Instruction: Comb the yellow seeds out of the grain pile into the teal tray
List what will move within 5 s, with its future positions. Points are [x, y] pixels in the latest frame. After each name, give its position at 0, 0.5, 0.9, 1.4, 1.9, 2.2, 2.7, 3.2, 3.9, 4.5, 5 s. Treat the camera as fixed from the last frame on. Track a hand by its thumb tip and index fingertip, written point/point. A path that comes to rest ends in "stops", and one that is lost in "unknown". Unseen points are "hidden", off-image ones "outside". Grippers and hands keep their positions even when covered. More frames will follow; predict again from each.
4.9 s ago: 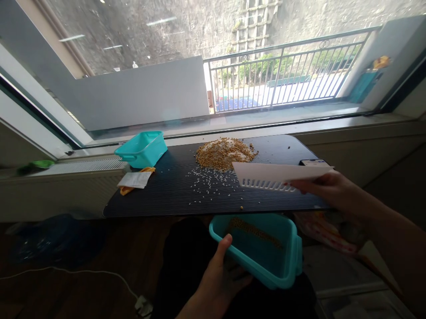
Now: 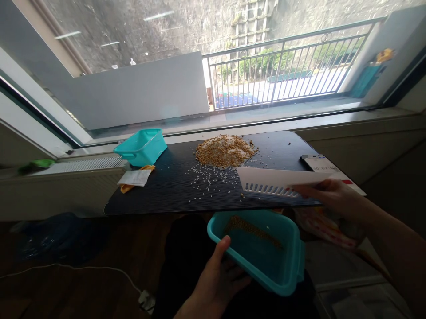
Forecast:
teal plastic tray: [256, 250] [257, 250] [257, 248] [250, 248] [236, 243] [234, 243] [234, 245] stops
white slotted plastic comb: [283, 183] [275, 184] [301, 197] [256, 164] [230, 145] [224, 151] [226, 152] [228, 156] [231, 159] [232, 165] [230, 143]
left hand: [226, 234]/[238, 241] [226, 235]/[237, 240] [230, 235]/[240, 239] [220, 237]/[232, 241] [204, 235]/[219, 240] [205, 235]/[215, 236] [205, 235]/[212, 233] [205, 237]/[218, 239] stops
right hand: [293, 188]/[295, 194] [289, 190]/[289, 195] [313, 212]/[310, 208] unknown

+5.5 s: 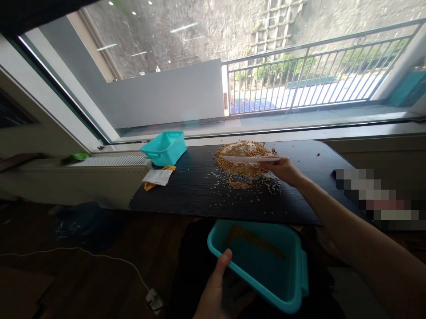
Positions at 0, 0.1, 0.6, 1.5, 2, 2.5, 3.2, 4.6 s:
white slotted plastic comb: [250, 159] [250, 160] [249, 167] [303, 223] [283, 208] [285, 189] [262, 179] [288, 199]
right hand: [259, 163]/[257, 160] [259, 164]/[257, 161] [260, 170]/[257, 167] [315, 222]/[304, 219] [299, 212]/[292, 212] [298, 197]/[291, 194] [272, 184]/[269, 182] [305, 206]/[299, 205]

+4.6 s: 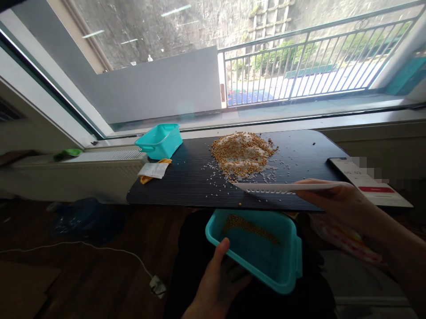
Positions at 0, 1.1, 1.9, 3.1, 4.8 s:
white slotted plastic comb: [283, 187] [279, 181] [262, 172] [264, 189] [263, 187]
right hand: [298, 192]/[293, 192] [288, 189]/[285, 188] [275, 177]/[271, 175] [279, 194]/[276, 193] [277, 193]/[277, 193]

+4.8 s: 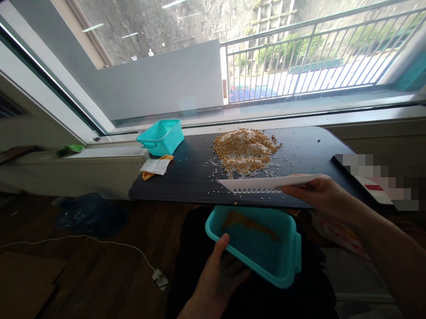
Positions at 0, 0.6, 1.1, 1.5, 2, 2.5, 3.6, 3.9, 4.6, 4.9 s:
white slotted plastic comb: [266, 184] [250, 159] [252, 161] [254, 163] [262, 167] [263, 173] [252, 189] [268, 173] [263, 175] [259, 186]
right hand: [281, 190]/[280, 190] [262, 164]/[260, 162] [266, 166]/[264, 164] [270, 169]/[267, 166] [277, 172]/[278, 175] [279, 178]/[278, 181] [267, 194]/[263, 192] [280, 182]/[277, 180] [278, 179]/[279, 183] [277, 189]/[274, 190]

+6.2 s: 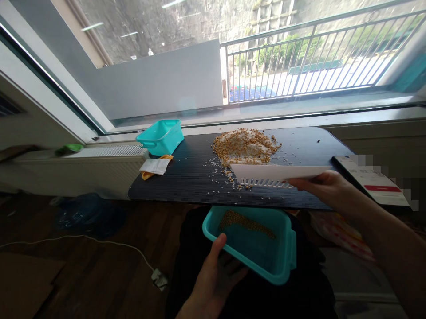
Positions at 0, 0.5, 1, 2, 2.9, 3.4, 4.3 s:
white slotted plastic comb: [276, 175] [286, 179] [283, 185] [282, 175] [272, 191] [267, 187] [255, 169]
right hand: [288, 181]/[289, 183] [300, 187]/[296, 188] [299, 190]/[298, 195] [293, 185]/[295, 188] [290, 195]/[287, 195] [285, 192]/[283, 194] [271, 173]/[280, 182]

